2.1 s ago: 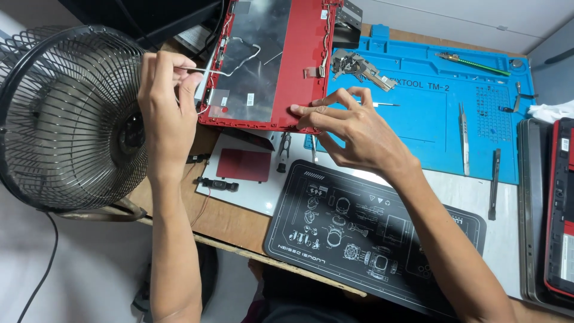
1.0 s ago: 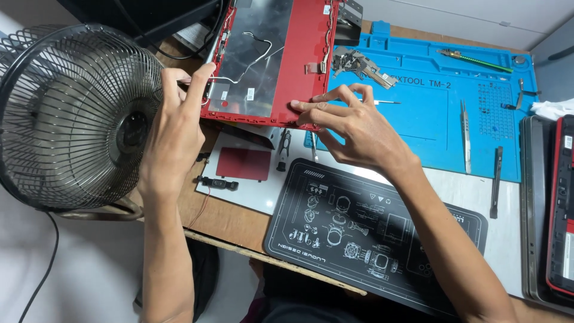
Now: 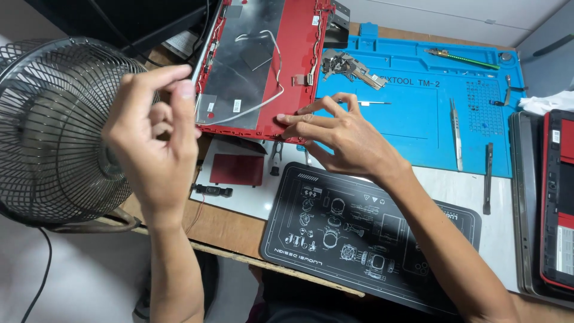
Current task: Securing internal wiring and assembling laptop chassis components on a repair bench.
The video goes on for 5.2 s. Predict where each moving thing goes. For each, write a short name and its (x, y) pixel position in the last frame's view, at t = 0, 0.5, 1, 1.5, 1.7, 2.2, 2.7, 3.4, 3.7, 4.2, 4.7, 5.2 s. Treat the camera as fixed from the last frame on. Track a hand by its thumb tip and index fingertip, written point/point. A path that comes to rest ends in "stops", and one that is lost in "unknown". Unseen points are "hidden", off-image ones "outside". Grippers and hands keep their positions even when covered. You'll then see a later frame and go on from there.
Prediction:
white antenna wire: (256, 108) (274, 92) stops
gray display cable with connector: (314, 59) (314, 59) (314, 59) (314, 47) (320, 34) (311, 23) (327, 24) (342, 12) (351, 7) outside outside outside
left hand: (176, 81)/(186, 71) (294, 56)/(300, 49) (277, 57)/(306, 41) (275, 51)/(303, 38) (292, 59)/(308, 53) (299, 32)/(294, 48) (301, 48)/(298, 50) (296, 59)/(294, 53) stops
right hand: (302, 143)/(284, 134) (315, 92)/(317, 83) (288, 98)/(304, 84) (298, 70)/(312, 71) (313, 39)/(321, 47) (318, 35)/(310, 24) (318, 38)/(321, 37) (323, 7)/(328, 8) (326, 11)/(331, 8) outside outside outside

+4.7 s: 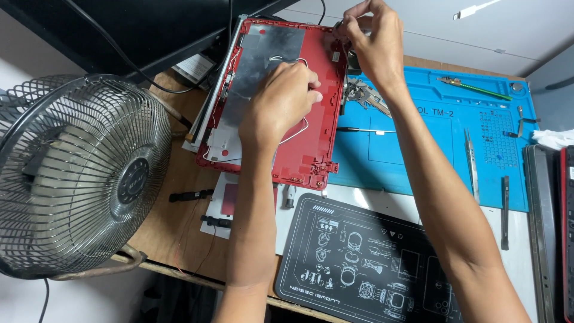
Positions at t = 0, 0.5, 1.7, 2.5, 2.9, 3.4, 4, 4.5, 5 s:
gray display cable with connector: (350, 22) (353, 23) (310, 59) (350, 87) (406, 112) (312, 86) (298, 82) stops
left hand: (317, 95)/(315, 89) (317, 98)/(316, 85) (291, 97)/(298, 81) (266, 96)/(279, 87) (261, 89)/(260, 78) (228, 55)/(235, 48) (437, 104)/(416, 113) (532, 205)/(508, 207) (524, 198)/(510, 184)
right hand: (352, 19)/(348, 21) (367, 1)/(364, 3) (314, 30)/(314, 39) (379, 84)/(376, 92) (419, 84)/(406, 91) (354, 80)/(338, 92) (407, 150)/(432, 168) (517, 216)/(516, 208) outside

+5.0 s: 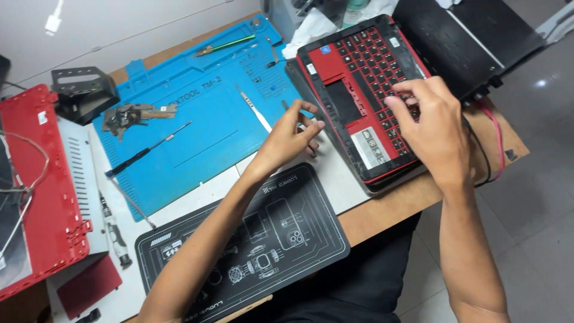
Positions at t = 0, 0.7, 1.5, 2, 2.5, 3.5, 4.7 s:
silver tweezers: (255, 109) (255, 109) (255, 109) (300, 93) (278, 57) (259, 54) (259, 54)
red keyboard palmrest: (370, 100) (435, 125) stops
black screen bezel frame: (371, 100) (437, 123) (434, 125) (429, 125) (430, 122) (430, 123) (437, 122)
left hand: (323, 122)/(318, 115) (388, 134)/(378, 132) (381, 134)/(383, 135) (309, 110)/(318, 92) (279, 82)/(288, 59) (358, 110)/(350, 116) (389, 134)/(375, 128)
right hand: (391, 100)/(395, 89) (481, 137)/(506, 132) (480, 133)/(506, 127) (468, 129)/(495, 117) (475, 131)/(504, 121) (480, 129)/(504, 121) (480, 122)/(507, 126)

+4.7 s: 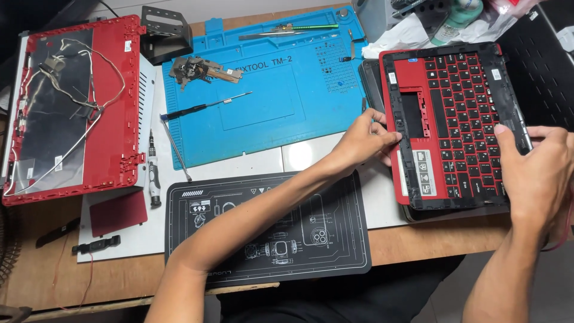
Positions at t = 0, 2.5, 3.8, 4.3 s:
red keyboard palmrest: (453, 127) (278, 160) (273, 162) (265, 164)
black screen bezel frame: (458, 127) (457, 109) (385, 130) (358, 135)
left hand: (401, 134)/(387, 126) (254, 191)/(284, 197) (274, 217)/(274, 186) (271, 213)/(271, 182)
right hand: (501, 127)/(529, 134) (488, 115)/(495, 147) (429, 121)/(449, 116) (405, 122)/(425, 114)

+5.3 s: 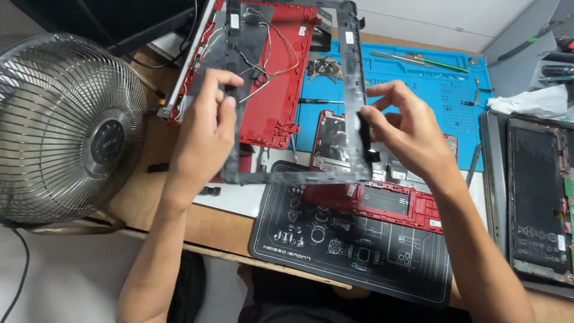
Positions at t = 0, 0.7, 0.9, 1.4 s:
black screen bezel frame: (294, 92) (246, 62) (248, 62) (251, 60)
left hand: (228, 101)/(239, 86) (182, 72)/(195, 44) (184, 71)/(198, 44) (280, 50)/(279, 37)
right hand: (363, 110)/(366, 100) (298, 78)/(307, 69) (298, 77)/(308, 65) (334, 82)/(335, 81)

